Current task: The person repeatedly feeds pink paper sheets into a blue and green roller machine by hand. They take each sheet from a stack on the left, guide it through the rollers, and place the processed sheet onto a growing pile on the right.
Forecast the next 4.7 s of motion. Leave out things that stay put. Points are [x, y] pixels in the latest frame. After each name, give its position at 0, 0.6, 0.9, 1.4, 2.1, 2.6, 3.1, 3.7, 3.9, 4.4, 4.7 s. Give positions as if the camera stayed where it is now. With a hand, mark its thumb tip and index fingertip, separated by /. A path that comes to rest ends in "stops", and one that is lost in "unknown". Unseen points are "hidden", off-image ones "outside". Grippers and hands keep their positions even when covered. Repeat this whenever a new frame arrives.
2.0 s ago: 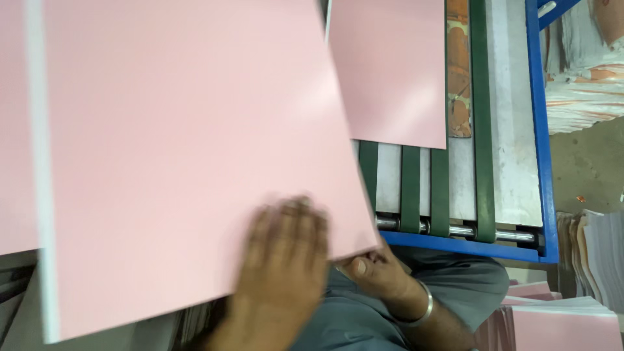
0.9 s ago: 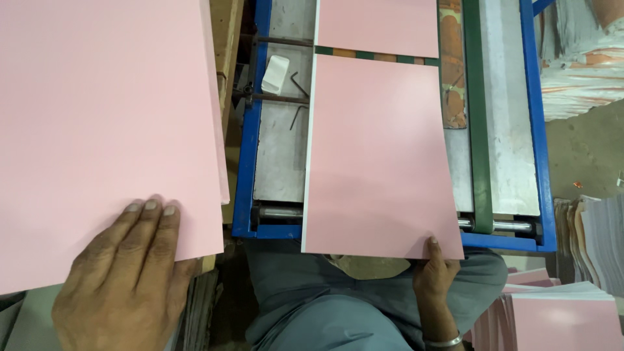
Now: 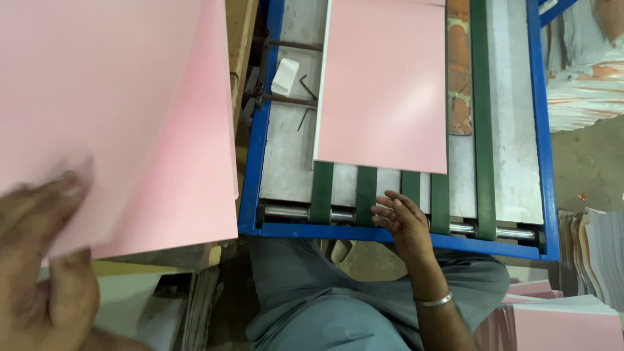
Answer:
pink paper sheet: [83, 112] [323, 118] [391, 130] [386, 155] [384, 20] [384, 20] [384, 20] [384, 20] [384, 20] [384, 20] hidden
pink paper sheet: [190, 171] [190, 171] [190, 171] [190, 171] [107, 126] [213, 138] [383, 130] [387, 157] [388, 140] [385, 17] [385, 17]
pink paper sheet: hidden hidden hidden hidden hidden [121, 123] [121, 123] [121, 123] [121, 123] [115, 125] [187, 151]
left hand: [103, 233]/[88, 193] [279, 267]/[261, 225] [188, 223]/[185, 195] [172, 229]/[170, 204] [153, 243]/[150, 199] [346, 288]/[328, 234] [182, 219]/[179, 190] [194, 225]/[176, 205] [190, 230]/[180, 204] [165, 244]/[165, 197] [307, 255]/[307, 212]
right hand: [397, 201]/[387, 192] [414, 184]/[413, 171] [448, 199]/[453, 192] [435, 242]/[438, 233] [410, 204]/[400, 198] [353, 235]/[339, 214] [453, 200]/[457, 191] [439, 247]/[439, 241] [440, 220]/[438, 216] [409, 210]/[398, 204] [369, 267]/[343, 226]

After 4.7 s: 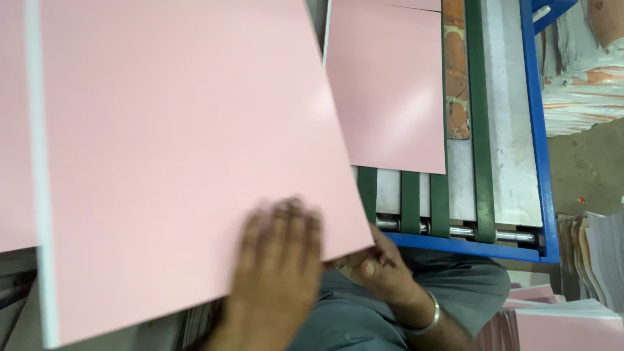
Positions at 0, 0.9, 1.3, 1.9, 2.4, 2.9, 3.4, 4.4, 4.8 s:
pink paper sheet: [190, 151] [390, 154] [385, 164] [390, 115] [381, 14] [381, 14] [381, 14] [381, 14] hidden
pink paper sheet: [15, 127] [15, 127] [15, 127] [117, 118] [235, 141] [376, 124] [385, 164] [385, 84] [385, 84]
pink paper sheet: hidden hidden hidden hidden [120, 109] [120, 109] [120, 109] [113, 120] [209, 149]
left hand: [308, 255]/[308, 212] [181, 213]/[179, 196] [173, 218]/[177, 204] [179, 239]/[171, 201] [350, 275]/[349, 235] [189, 212]/[170, 181] [178, 220]/[171, 199] [163, 232]/[162, 192] [337, 271]/[333, 227]
right hand: [369, 268]/[343, 227] [449, 236]/[454, 227] [443, 250]/[442, 244] [419, 205]/[411, 201] [372, 253]/[356, 213] [444, 198]/[448, 189] [440, 255]/[441, 247] [411, 209]/[405, 201] [353, 256]/[344, 221]

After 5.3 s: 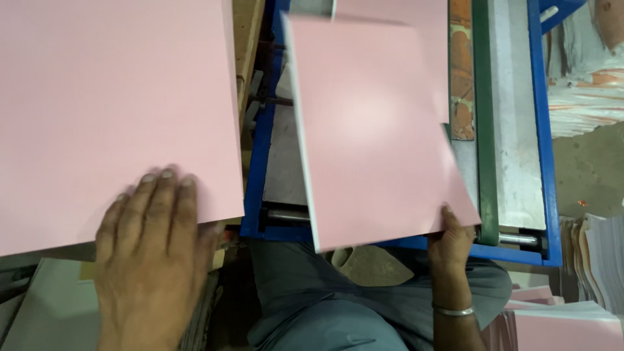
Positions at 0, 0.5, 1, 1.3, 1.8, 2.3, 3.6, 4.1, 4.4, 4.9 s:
pink paper sheet: [375, 132] [390, 167] [388, 129] [390, 11] [390, 11] [390, 11] [390, 11] hidden hidden hidden
pink paper sheet: [115, 112] [115, 112] [115, 112] [107, 121] [249, 136] [397, 151] [385, 121] [422, 202] stops
pink paper sheet: hidden hidden hidden hidden [107, 111] [107, 111] [107, 111] [122, 124] [274, 140] [412, 173]
left hand: [217, 225]/[186, 184] [187, 224]/[186, 206] [200, 226]/[194, 205] [174, 233]/[171, 205] [350, 278]/[352, 238] [184, 209]/[178, 178] [187, 230]/[187, 205] [217, 249]/[216, 221] [355, 349]/[342, 289] [198, 220]/[197, 192]
right hand: [447, 204]/[452, 194] [439, 257]/[441, 250] [433, 206]/[433, 205] [417, 210]/[408, 203] [373, 228]/[365, 204] [462, 218]/[467, 209] [426, 199]/[417, 195] [395, 252]/[376, 227] [391, 246]/[383, 218] [466, 249]/[477, 240]

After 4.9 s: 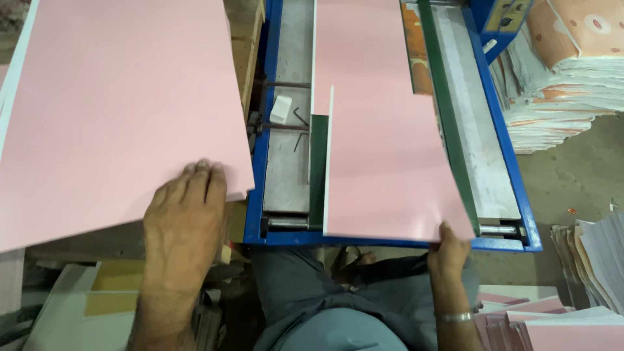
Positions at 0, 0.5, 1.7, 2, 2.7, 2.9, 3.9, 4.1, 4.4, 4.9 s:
pink paper sheet: [390, 164] [376, 165] [379, 31] [379, 31] [379, 31] [379, 31] [379, 31] hidden hidden hidden
pink paper sheet: [125, 102] [125, 102] [172, 83] [276, 73] [369, 130] [366, 131] [362, 18] stops
pink paper sheet: hidden hidden hidden [140, 94] [140, 94] [140, 94] [131, 95] [189, 98] [266, 89] [370, 119]
left hand: [217, 192]/[216, 169] [221, 193]/[210, 172] [238, 206]/[236, 164] [319, 223]/[299, 188] [221, 191]/[210, 165] [212, 187]/[207, 164] [174, 203]/[165, 172] [290, 212]/[289, 175] [293, 228]/[279, 198] [223, 202]/[216, 174]
right hand: [444, 224]/[453, 216] [429, 238]/[425, 233] [369, 186]/[351, 175] [371, 170]/[362, 169] [428, 214]/[432, 205] [423, 220]/[426, 214] [392, 174]/[382, 170] [349, 200]/[327, 182] [375, 169]/[369, 163] [426, 188]/[432, 183]

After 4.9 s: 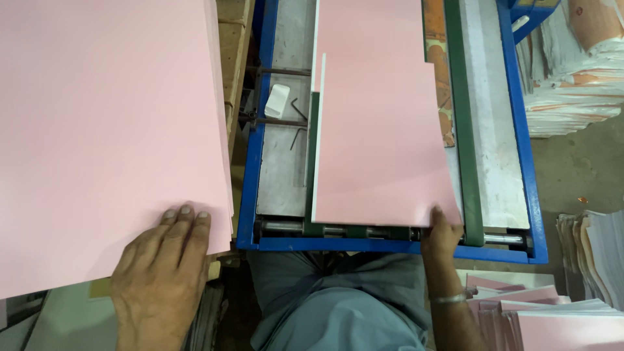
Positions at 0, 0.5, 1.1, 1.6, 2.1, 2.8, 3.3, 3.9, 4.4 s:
pink paper sheet: [380, 141] [374, 151] [370, 20] [370, 20] [370, 20] [370, 20] [370, 20] hidden hidden
pink paper sheet: [107, 132] [107, 132] [104, 138] [201, 150] [375, 116] [376, 150] [378, 113] [376, 18] [376, 18]
pink paper sheet: hidden hidden hidden [102, 142] [102, 142] [102, 142] [114, 140] [223, 143] [371, 122]
left hand: [210, 247]/[201, 218] [200, 258]/[191, 229] [193, 276]/[187, 230] [319, 263]/[314, 220] [199, 243]/[195, 212] [197, 240]/[197, 221] [203, 248]/[201, 226] [341, 268]/[324, 223] [200, 233]/[193, 204]
right hand: [438, 207]/[444, 201] [428, 225]/[427, 219] [418, 196]/[414, 189] [338, 245]/[326, 214] [438, 186]/[443, 176] [433, 225]/[437, 216] [419, 193]/[414, 190] [348, 233]/[330, 213] [439, 188]/[443, 176]

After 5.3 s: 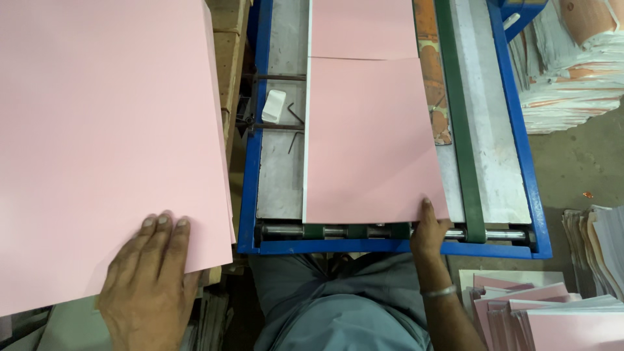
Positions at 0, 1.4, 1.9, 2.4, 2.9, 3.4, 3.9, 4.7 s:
pink paper sheet: [371, 139] [360, 40] [360, 40] [360, 40] [360, 40] hidden hidden hidden
pink paper sheet: [107, 141] [332, 127] [369, 167] [381, 130] [355, 97] stops
pink paper sheet: hidden [90, 143] [90, 143] [90, 143] [99, 137] [315, 122] [394, 154] [378, 131]
left hand: [197, 257]/[182, 224] [242, 265]/[211, 228] [220, 237]/[191, 206] [202, 249]/[198, 226] [200, 241]/[191, 207] [264, 229]/[232, 184] [189, 188]/[170, 167] [215, 232]/[201, 203]
right hand: [427, 199]/[431, 199] [420, 189]/[420, 180] [435, 241]/[438, 234] [429, 188]/[433, 190] [397, 200]/[385, 190] [412, 185]/[408, 171] [459, 220]/[465, 211] [427, 196]/[430, 192]

